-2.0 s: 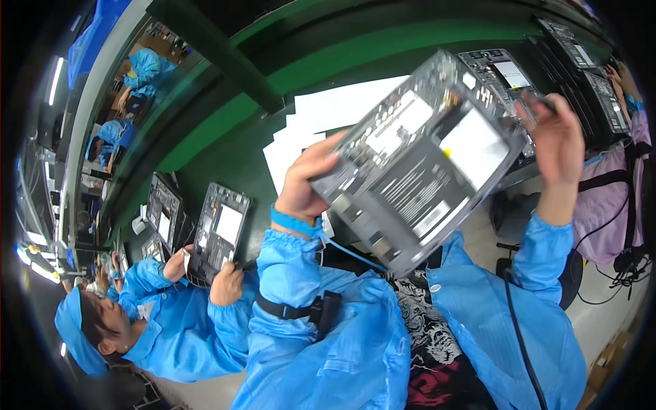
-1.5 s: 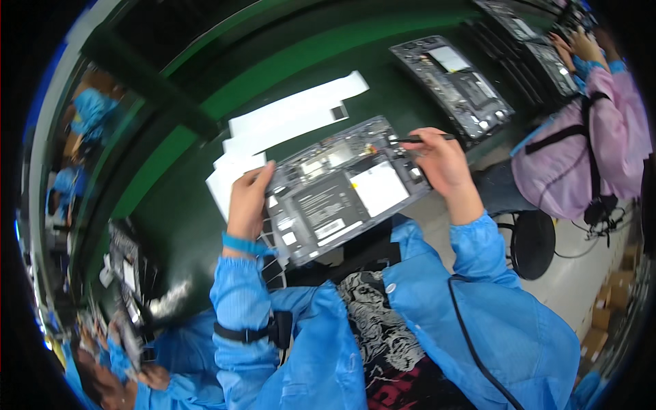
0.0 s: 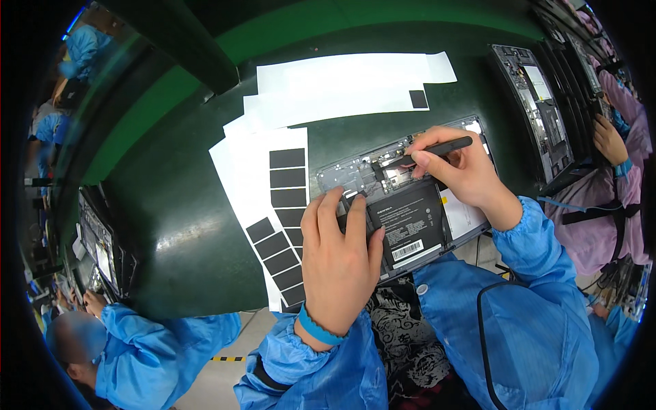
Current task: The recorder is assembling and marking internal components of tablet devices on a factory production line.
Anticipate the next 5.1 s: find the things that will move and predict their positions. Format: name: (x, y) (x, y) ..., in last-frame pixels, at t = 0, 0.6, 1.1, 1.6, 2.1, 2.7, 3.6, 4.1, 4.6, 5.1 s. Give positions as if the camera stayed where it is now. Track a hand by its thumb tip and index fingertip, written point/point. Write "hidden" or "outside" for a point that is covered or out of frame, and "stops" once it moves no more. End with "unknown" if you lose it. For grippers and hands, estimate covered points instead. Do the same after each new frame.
open tablet with exposed battery: (408, 200) (411, 198) (412, 194) (414, 192) (417, 198) (417, 198) (417, 198) (417, 198) (410, 184) (409, 186)
black tweezers: (433, 151) (433, 154) (428, 147) (434, 134) (447, 126) (299, 194) (366, 178) (496, 131) (494, 128) (489, 137)
small black sticker: (260, 230) (260, 230) (260, 230) (260, 230) (260, 230) (269, 226) (293, 213) (457, 134) (456, 132) (453, 147)
left hand: (373, 233)/(359, 200) (399, 220)/(374, 177) (413, 220)/(380, 175) (412, 209)/(380, 169) (367, 242)/(359, 206) (303, 259)/(285, 228) (299, 258)/(284, 225) (430, 244)/(417, 210) (464, 194)/(453, 152) (467, 202)/(467, 159)
right hand: (416, 158)/(411, 154) (417, 160)/(412, 156) (414, 152)/(408, 151) (424, 135)/(418, 139) (440, 117)/(427, 123) (287, 205)/(295, 202) (337, 183)/(326, 170) (495, 127)/(484, 124) (489, 126)/(480, 121) (486, 137)/(479, 133)

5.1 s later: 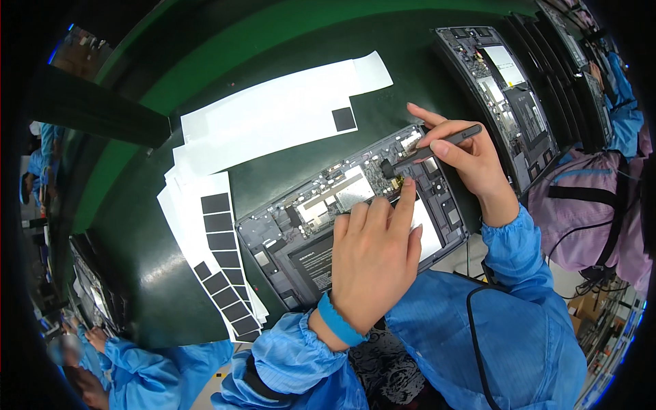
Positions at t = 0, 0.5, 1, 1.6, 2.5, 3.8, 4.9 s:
open tablet with exposed battery: (351, 213) (350, 214) (352, 214) (356, 212) (363, 220) stops
left hand: (414, 229)/(409, 180) (416, 229)/(410, 182) (388, 208)/(388, 177) (389, 208)/(380, 178) (376, 165)/(370, 154) (375, 158)/(365, 156) (373, 158)/(362, 163)
right hand: (433, 148)/(424, 143) (431, 151)/(423, 145) (431, 154)/(422, 148) (429, 152)/(421, 146) (432, 162)/(422, 155) (433, 148)/(422, 146) (439, 145)/(426, 142)

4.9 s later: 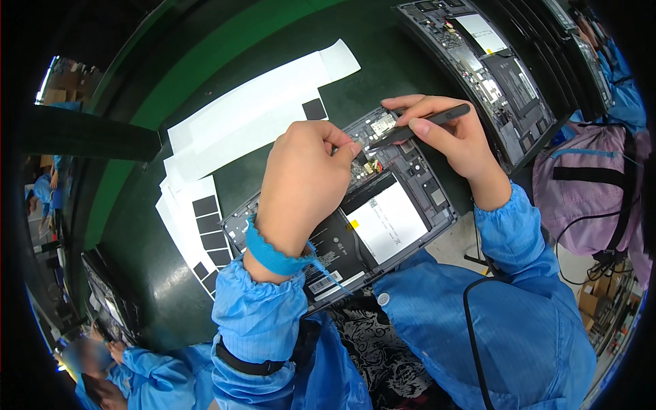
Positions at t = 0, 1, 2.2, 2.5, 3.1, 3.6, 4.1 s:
black tweezers: (422, 125) (411, 136) (431, 117) (251, 186) (202, 215) (366, 68) (363, 72)
left hand: (347, 146)/(338, 152) (352, 148)/(339, 148) (224, 268)/(212, 244) (222, 279)/(190, 252) (229, 275)/(187, 255) (325, 149)/(312, 117) (348, 156)/(325, 114)
right hand: (412, 124)/(400, 123) (403, 136)/(395, 139) (413, 110)/(398, 115) (227, 204)/(233, 198) (190, 224)/(199, 221) (354, 63)/(351, 73) (351, 68)/(349, 79)

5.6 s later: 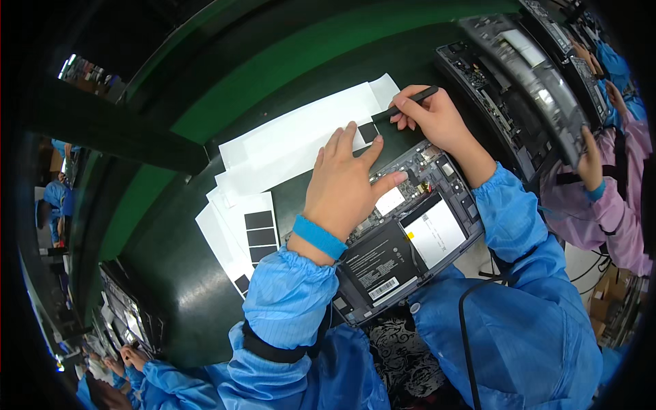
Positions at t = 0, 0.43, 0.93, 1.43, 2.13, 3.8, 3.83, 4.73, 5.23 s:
open tablet with exposed battery: (400, 231) (400, 231) (400, 231) (400, 231) (400, 231) (400, 231) (400, 231) (400, 231) (382, 229)
black tweezers: (406, 105) (405, 105) (412, 100) (446, 106) (423, 158) (416, 163) (415, 163) (438, 129) (463, 175)
left hand: (400, 177)/(375, 140) (400, 176)/(375, 141) (401, 176)/(375, 142) (367, 149)/(358, 141) (368, 191)/(363, 206) (363, 189)/(338, 207) (363, 189)/(338, 207) (371, 177)/(343, 194) (343, 308)/(302, 280)
right hand: (396, 99)/(393, 107) (395, 100)/(391, 107) (399, 97)/(388, 94) (433, 98)/(415, 96) (412, 159)/(405, 163) (405, 168)/(399, 170) (405, 168)/(399, 170) (438, 119)/(422, 124) (469, 188)/(463, 167)

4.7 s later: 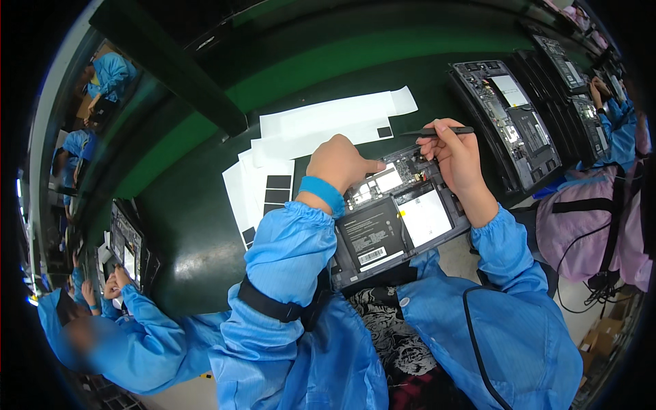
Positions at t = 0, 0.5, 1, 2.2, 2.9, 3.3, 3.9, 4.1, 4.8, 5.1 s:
open tablet with exposed battery: (392, 210) (380, 208) (299, 239) (191, 257) (191, 243) stops
open tablet with exposed battery: (126, 246) (126, 246) (126, 246) (125, 247) (104, 247) (319, 259) (366, 216) (356, 216) stops
black tweezers: (439, 131) (457, 176) (410, 186) hidden hidden (442, 143) (420, 135) (390, 149) (274, 210) (282, 213)
left hand: (379, 164)/(353, 174) (333, 269)/(303, 240) (234, 283)/(238, 264) (204, 297)/(190, 293) (171, 328)/(167, 307) (291, 327)/(236, 270) (335, 278)/(312, 253) (279, 284)/(274, 267) (283, 264)/(276, 238) (284, 266)/(277, 238)
right hand: (439, 122)/(426, 126) (461, 186)/(458, 169) (413, 204)/(406, 183) (138, 222)/(144, 208) (107, 188)/(109, 182) (416, 149)/(415, 152) (404, 136)/(404, 132) (432, 115)/(417, 96) (262, 213)/(268, 211) (273, 219)/(276, 218)

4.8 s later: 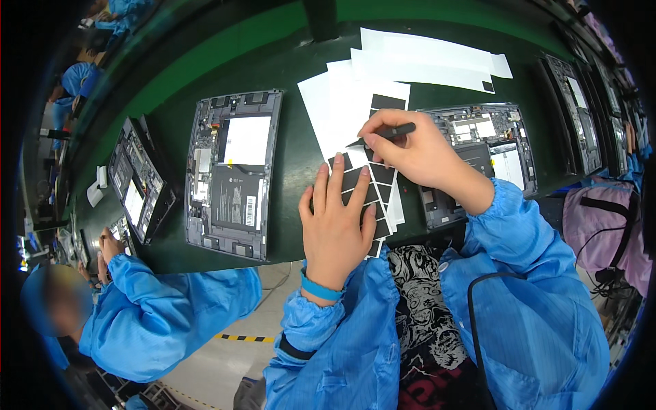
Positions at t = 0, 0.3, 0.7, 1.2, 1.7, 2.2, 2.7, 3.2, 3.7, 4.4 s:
open tablet with exposed battery: (477, 159) (477, 159) (477, 159) (477, 159) (477, 159) (465, 151) stops
black tweezers: (382, 135) (385, 141) (386, 140) (416, 134) (495, 113) (483, 117) (487, 122) stops
small black sticker: (341, 161) (344, 161) (341, 160) (357, 151) (458, 123) (447, 129) stops
left hand: (366, 207)/(364, 172) (368, 208)/(365, 173) (368, 209)/(368, 169) (373, 207)/(370, 167) (426, 213)/(418, 177) (452, 193)/(445, 161) (450, 196)/(446, 162) (450, 194)/(445, 162) (452, 196)/(445, 164) (459, 189)/(445, 143)
right hand: (369, 136)/(367, 136) (375, 147)/(371, 147) (374, 144)/(360, 141) (401, 132)/(385, 127) (494, 110)/(484, 107) (478, 116)/(475, 112) (480, 120)/(477, 118) stops

